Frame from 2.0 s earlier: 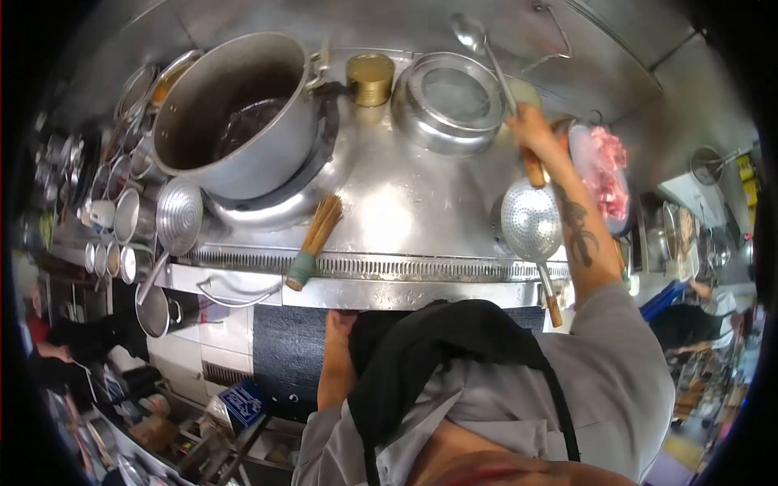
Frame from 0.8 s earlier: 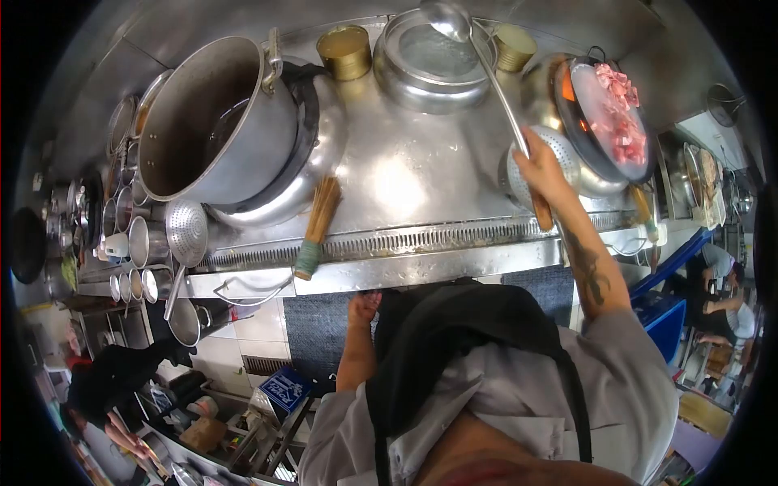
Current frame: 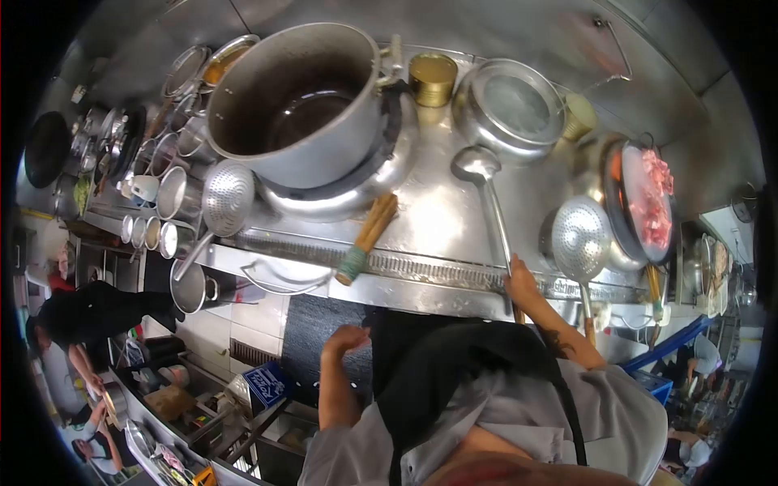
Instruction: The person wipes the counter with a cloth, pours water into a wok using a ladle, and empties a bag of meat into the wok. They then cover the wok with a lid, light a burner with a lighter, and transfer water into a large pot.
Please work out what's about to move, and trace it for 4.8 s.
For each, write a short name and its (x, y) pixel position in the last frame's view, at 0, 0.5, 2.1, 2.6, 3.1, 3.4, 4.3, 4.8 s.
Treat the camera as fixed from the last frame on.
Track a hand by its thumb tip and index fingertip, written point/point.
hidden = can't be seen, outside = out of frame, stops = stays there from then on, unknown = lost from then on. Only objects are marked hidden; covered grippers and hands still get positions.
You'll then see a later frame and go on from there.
long steel ladle with wooden handle: (498, 225) (524, 233) stops
large aluminium stock pot: (300, 107) (302, 103) (471, 208) stops
blue long-nosed gas lighter: hidden hidden hidden hidden hidden hidden (308, 226) (330, 154)
left hand: (366, 333)/(364, 334) (175, 110)/(179, 111) (367, 128)/(379, 117) unknown
right hand: (509, 275)/(515, 255) (388, 46)/(388, 55) (557, 444)/(589, 438) unknown

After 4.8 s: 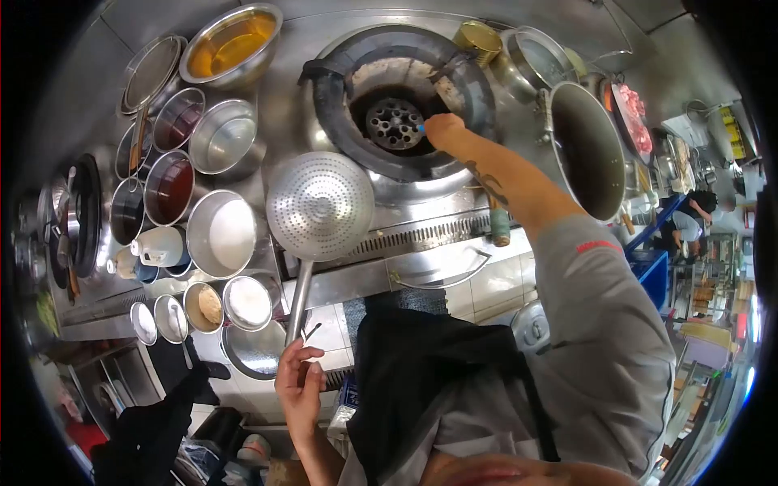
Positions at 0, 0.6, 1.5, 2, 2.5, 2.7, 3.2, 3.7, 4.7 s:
large aluminium stock pot: (581, 152) (581, 152) (581, 152) (593, 130) (500, 66) (447, 56) (432, 69) stops
blue long-nosed gas lighter: (421, 126) (417, 124) (644, 162) (674, 138) (615, 47) (573, 29) (556, 27) (658, 236) hidden
left hand: (315, 367)/(301, 339) (303, 358)/(287, 333) (550, 109)/(532, 102) (560, 56)/(559, 61) outside (317, 1)/(319, 12) (307, 26)/(310, 35) (467, 167)/(469, 162) (518, 328)/(515, 322)
right hand: (439, 139)/(437, 135) (437, 136)/(433, 132) (639, 177)/(637, 180) (670, 147)/(664, 146) (616, 60)/(610, 59) (571, 40)/(569, 42) (547, 33)/(547, 41) (629, 152)/(624, 157) unknown

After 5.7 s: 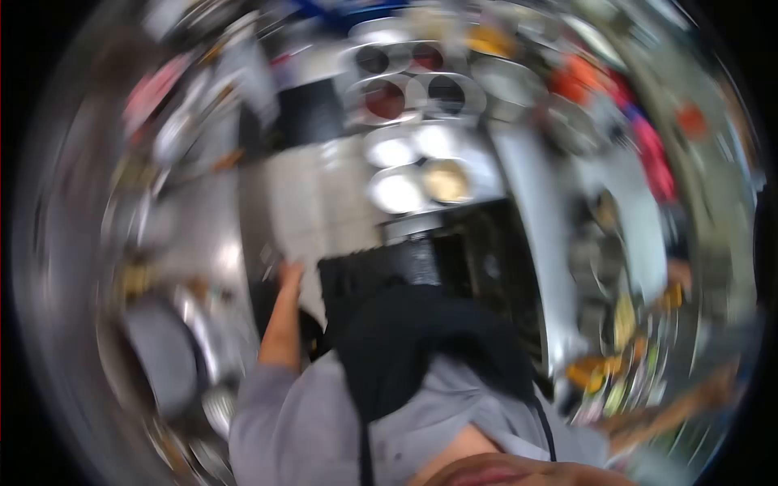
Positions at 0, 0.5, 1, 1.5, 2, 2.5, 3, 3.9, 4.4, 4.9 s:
long steel ladle with wooden handle: (219, 165) (219, 165) (219, 165) (198, 176) (195, 170) (149, 196) (158, 184) (137, 198) (109, 203) (75, 269)
left hand: (303, 259)/(291, 257) (191, 320)/(176, 317) (188, 364)/(180, 355) (201, 322)/(198, 327) (218, 282)/(201, 299) (185, 270)/(176, 279) (151, 233)/(154, 231) (183, 252)/(178, 258) (206, 321)/(216, 320) (266, 361)/(279, 359)
right hand: (731, 337)/(739, 341) (337, 152)/(315, 130) (195, 189)/(185, 186) (210, 176)/(209, 169) (202, 167)/(204, 162) (150, 194)/(153, 193) (153, 170)/(152, 177) (134, 197)/(137, 197) (98, 200)/(100, 207) (63, 260)/(67, 278)

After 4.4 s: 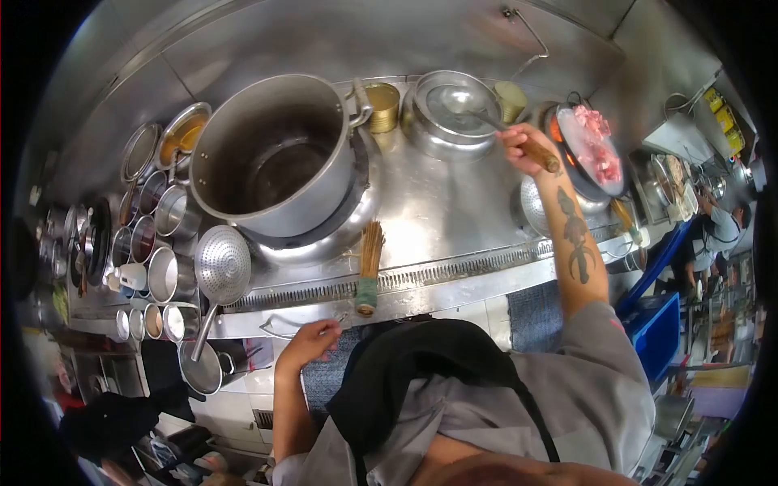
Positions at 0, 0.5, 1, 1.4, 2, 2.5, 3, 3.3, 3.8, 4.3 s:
long steel ladle with wooden handle: (496, 124) (412, 87) (346, 133) (489, 92) (481, 134) (470, 91) (323, 152) (348, 118) (486, 128) (475, 127)
left hand: (339, 331)/(339, 329) (297, 371)/(300, 377) (287, 392)/(290, 399) (306, 417)/(307, 422) (296, 407)/(298, 411) (287, 403)/(289, 405) (275, 397)/(279, 398) (278, 405)/(283, 406) (289, 406)/(285, 406) (293, 404)/(289, 405)
right hand: (512, 129)/(503, 131) (452, 106)/(412, 109) (354, 180)/(349, 163) (493, 129)/(496, 121) (489, 141)/(492, 142) (488, 99)/(467, 100) (331, 170)/(309, 179) (348, 176)/(350, 161) (478, 149)/(485, 152) (482, 127)/(480, 126)

